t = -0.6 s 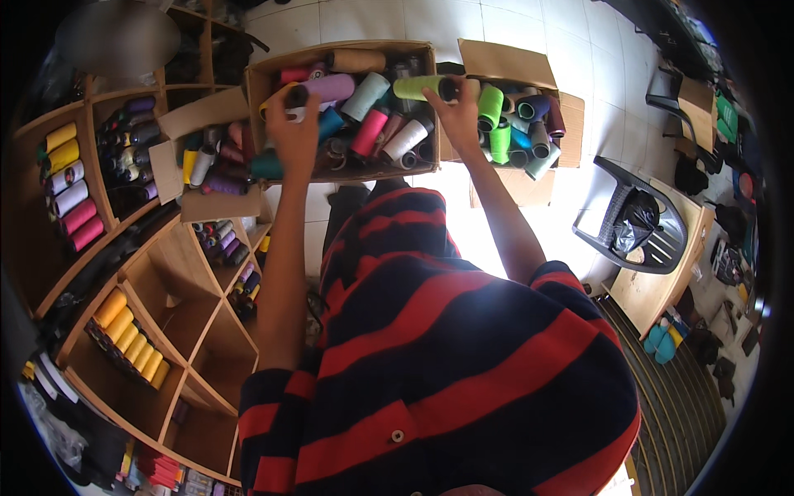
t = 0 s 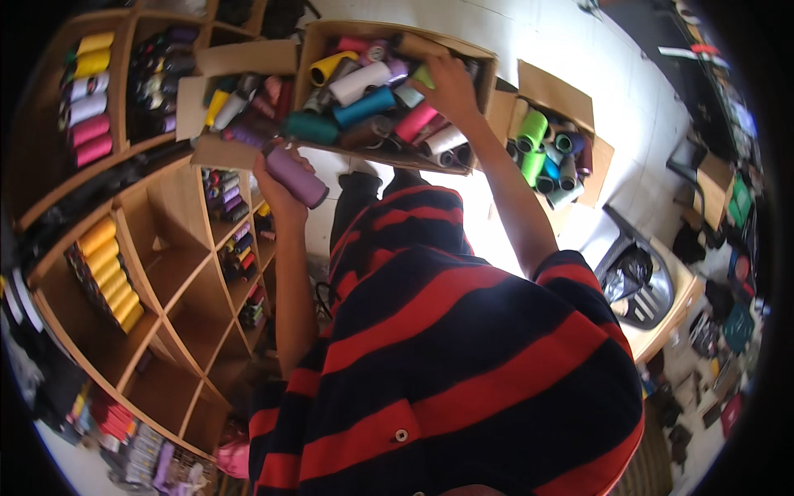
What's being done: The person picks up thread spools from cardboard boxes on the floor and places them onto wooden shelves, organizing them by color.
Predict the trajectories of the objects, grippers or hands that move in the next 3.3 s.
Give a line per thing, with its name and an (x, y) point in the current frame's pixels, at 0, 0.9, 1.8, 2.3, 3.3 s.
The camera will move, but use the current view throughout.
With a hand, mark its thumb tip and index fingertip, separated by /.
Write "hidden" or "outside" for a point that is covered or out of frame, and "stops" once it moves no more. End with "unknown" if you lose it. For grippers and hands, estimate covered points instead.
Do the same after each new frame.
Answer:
light purple thread spool: (296, 177) (279, 336) (166, 368) (128, 337) (142, 363)
lime green thread spool: (424, 77) (442, 86) hidden hidden hidden
left hand: (258, 154)/(281, 141) (256, 330)/(265, 313) (220, 373)/(213, 359) (241, 352)/(238, 339) (271, 358)/(270, 346)
right hand: (412, 82)/(426, 56) (356, 97)/(366, 73) (173, 355)/(165, 352) (135, 330)/(128, 325) (159, 335)/(154, 333)

